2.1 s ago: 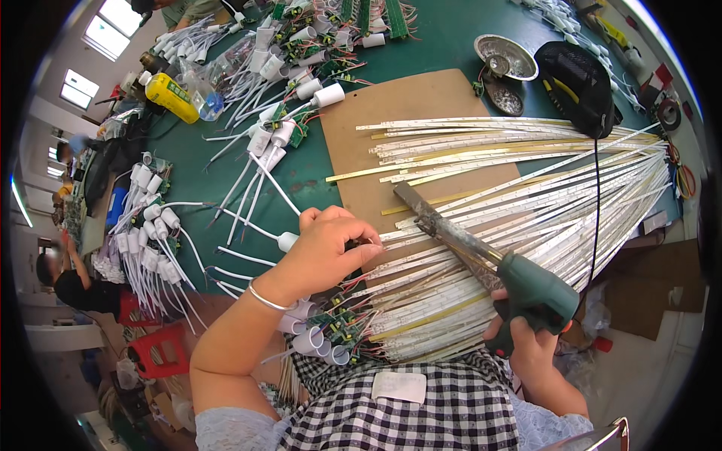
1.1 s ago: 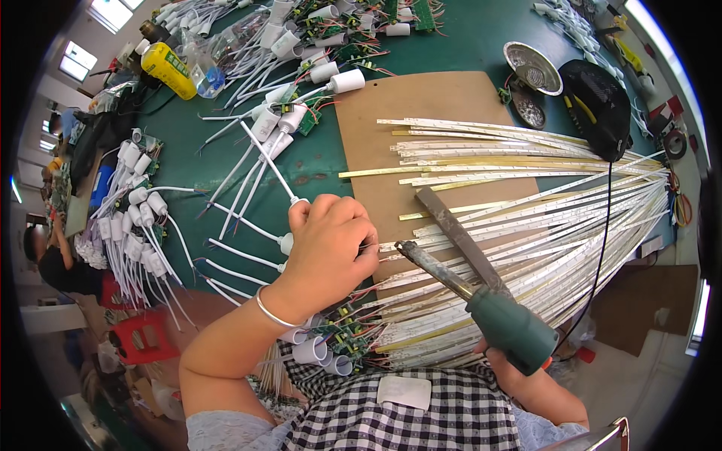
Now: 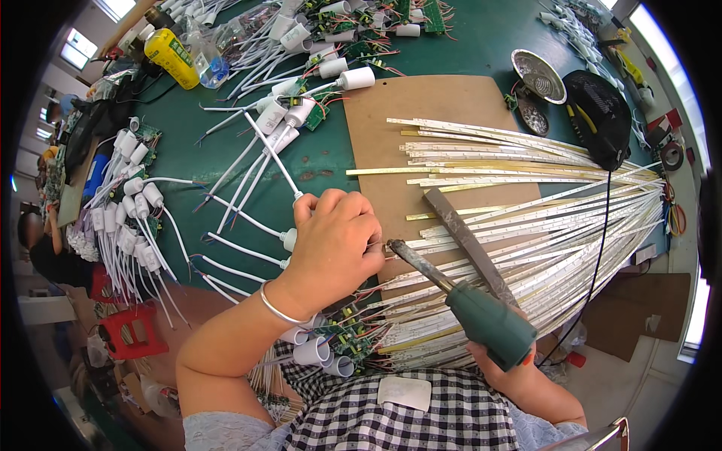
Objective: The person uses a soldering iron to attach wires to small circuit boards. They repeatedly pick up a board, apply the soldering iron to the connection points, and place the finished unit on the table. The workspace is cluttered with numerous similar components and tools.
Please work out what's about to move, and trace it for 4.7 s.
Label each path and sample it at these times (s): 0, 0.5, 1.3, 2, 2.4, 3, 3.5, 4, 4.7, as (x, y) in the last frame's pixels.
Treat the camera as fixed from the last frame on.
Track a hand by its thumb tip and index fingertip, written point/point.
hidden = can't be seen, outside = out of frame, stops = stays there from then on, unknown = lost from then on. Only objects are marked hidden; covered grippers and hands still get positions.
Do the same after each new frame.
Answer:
green soldering gun: (487, 321) (508, 319) (508, 319) (507, 318) (510, 313) (506, 317) (494, 322) (498, 324) (516, 315)
left hand: (369, 244)/(367, 246) (368, 247)/(367, 245) (369, 244)/(368, 242) (367, 231)/(372, 227) (366, 243)/(369, 235) (368, 249)/(370, 247) stops
right hand: (465, 346)/(470, 320) (492, 339)/(484, 309) (488, 343)/(486, 308) (489, 341)/(485, 306) (489, 341)/(486, 304) (487, 342)/(484, 309) (466, 355)/(467, 329) (468, 351)/(471, 325) (492, 342)/(487, 305)

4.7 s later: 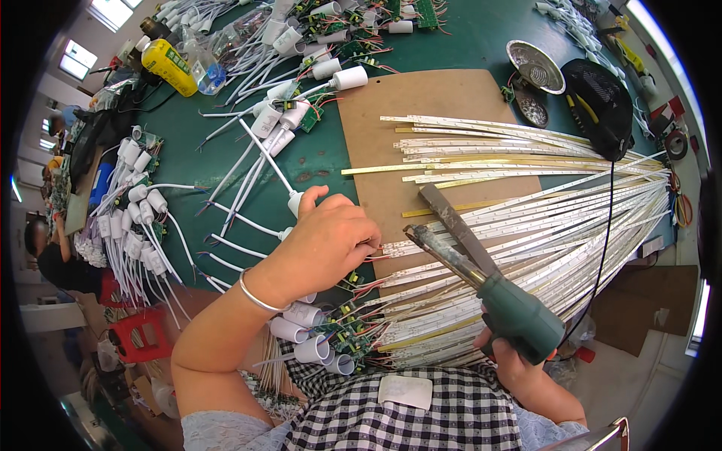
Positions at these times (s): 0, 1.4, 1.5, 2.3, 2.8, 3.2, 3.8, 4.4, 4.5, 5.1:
green soldering gun: (517, 312) (508, 318) (508, 318) (490, 322) (522, 316) (522, 315) (524, 312) (532, 308) (537, 305) (549, 300)
white cap with cable and circuit board: (279, 140) (279, 140) (279, 140) (279, 140) (279, 140) (279, 140) (279, 140) (279, 140) (279, 140) (299, 129)
left hand: (364, 250)/(368, 249) (370, 250)/(369, 248) (371, 250)/(369, 248) (371, 250)/(372, 248) (369, 249)/(369, 251) (371, 249)/(370, 251) (370, 250)/(368, 249) (371, 235)/(372, 234) (374, 235)/(375, 236) (310, 106)/(314, 92)
right hand: (492, 339)/(488, 302) (486, 344)/(486, 310) (482, 346)/(482, 316) (466, 350)/(469, 322) (488, 342)/(486, 320) (493, 344)/(492, 305) (499, 342)/(496, 304) (504, 339)/(504, 299) (508, 337)/(507, 298) (522, 331)/(522, 291)

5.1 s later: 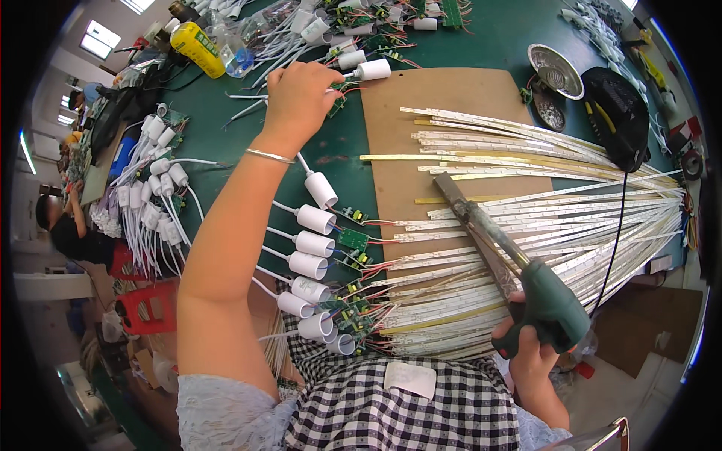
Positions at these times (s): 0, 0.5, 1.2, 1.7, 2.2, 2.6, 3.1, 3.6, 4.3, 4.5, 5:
green soldering gun: (552, 301) (545, 299) (526, 313) (501, 326) (492, 321) (519, 319) (493, 319) (516, 318) (493, 322) (493, 318) (501, 304)
white cap with cable and circuit board: (314, 104) (309, 107) (339, 176) stops
white cap with cable and circuit board: (373, 70) (387, 80) (390, 87) stops
white cap with cable and circuit board: (322, 114) (340, 107) (344, 116) stops
left hand: (334, 94)/(338, 81) (357, 151)/(356, 141) (371, 249)/(382, 242) stops
right hand: (522, 328)/(526, 290) (517, 330)/(516, 292) (496, 342)/(496, 303) (469, 354)/(472, 330) (464, 349)/(469, 322) (478, 347)/(478, 329) (466, 349)/(470, 320) (484, 343)/(484, 323) (467, 349)/(471, 321) (468, 346)/(474, 316) (477, 339)/(481, 313)

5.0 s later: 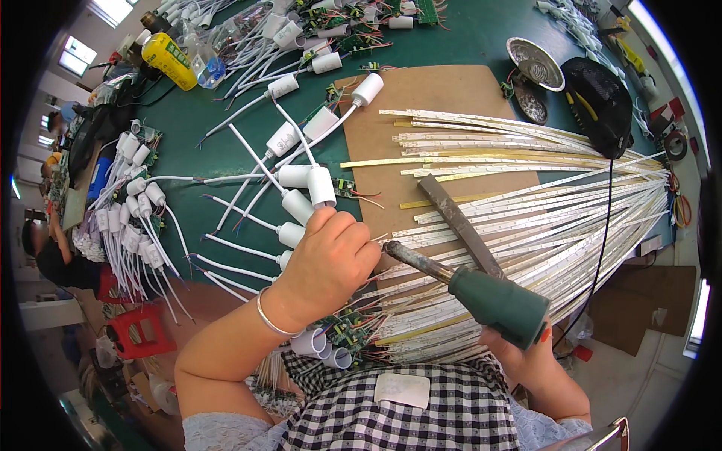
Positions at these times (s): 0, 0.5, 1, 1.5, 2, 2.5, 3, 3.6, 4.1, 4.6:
green soldering gun: (496, 303) (507, 300) (500, 297) (657, 157) (655, 190) (611, 281) (588, 288) (581, 281) (568, 287) (526, 318)
white cap with cable and circuit board: (320, 185) (320, 185) (318, 186) (317, 187) (319, 186) (321, 179) hidden hidden (288, 207) (288, 207)
white cap with cable and circuit board: (293, 176) (293, 176) (293, 176) (293, 176) (293, 176) (293, 176) (290, 175) (295, 180) (299, 185) (304, 189)
left hand: (362, 260)/(368, 253) (362, 259)/(366, 256) (360, 260)/(366, 255) (361, 258)/(367, 251) (357, 261)/(366, 251) (365, 242)/(369, 233) (365, 193)/(365, 187) (349, 165)/(343, 149) (365, 252)/(369, 232) (364, 253)/(370, 246)
right hand: (476, 341)/(477, 314) (489, 335)/(484, 304) (488, 331)/(485, 306) (645, 172)/(636, 147) (641, 206)/(632, 187) (589, 315)/(584, 261) (564, 319)/(562, 271) (556, 312)/(554, 270) (542, 320)/(541, 276) (495, 351)/(493, 322)

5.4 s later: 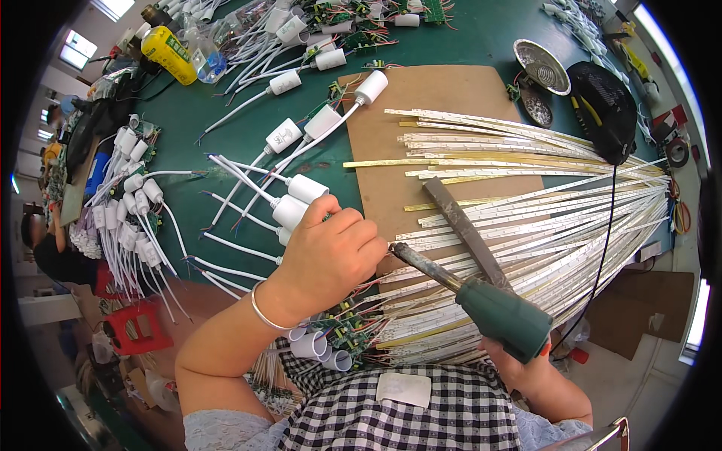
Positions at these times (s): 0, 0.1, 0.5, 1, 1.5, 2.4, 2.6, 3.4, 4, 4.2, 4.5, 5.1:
green soldering gun: (500, 316) (500, 316) (533, 307) (535, 305) (534, 305) (530, 303) (529, 304) (506, 312) (503, 310) (526, 302) (518, 305) (517, 304)
left hand: (364, 254)/(371, 250) (364, 254)/(372, 249) (365, 253)/(371, 249) (364, 253)/(370, 250) (365, 252)/(369, 249) (361, 243)/(372, 236) (376, 242)/(387, 237) stops
right hand: (478, 350)/(477, 325) (478, 348)/(480, 323) (500, 336)/(500, 312) (506, 330)/(504, 305) (508, 339)/(508, 295) (503, 334)/(505, 306) (501, 334)/(503, 309) (482, 343)/(482, 321) (481, 337)/(486, 311) (494, 335)/(496, 313) stops

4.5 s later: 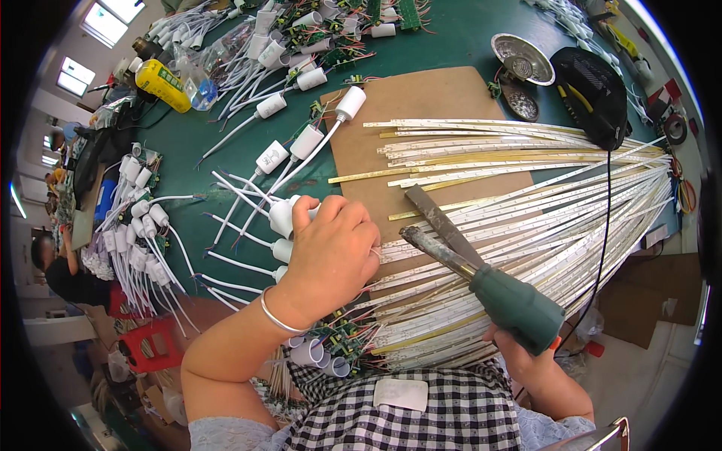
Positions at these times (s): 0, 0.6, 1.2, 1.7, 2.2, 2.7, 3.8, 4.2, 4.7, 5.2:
green soldering gun: (513, 306) (513, 305) (504, 303) (496, 301) (514, 304) (509, 304) (506, 308) (496, 308) (514, 308) (565, 289)
right hand: (488, 338)/(487, 317) (488, 339)/(488, 317) (482, 338)/(481, 318) (475, 340)/(474, 320) (492, 337)/(492, 315) (488, 338)/(487, 319) (485, 341)/(485, 317) (476, 342)/(476, 313) (484, 341)/(485, 314) (541, 320)/(544, 277)

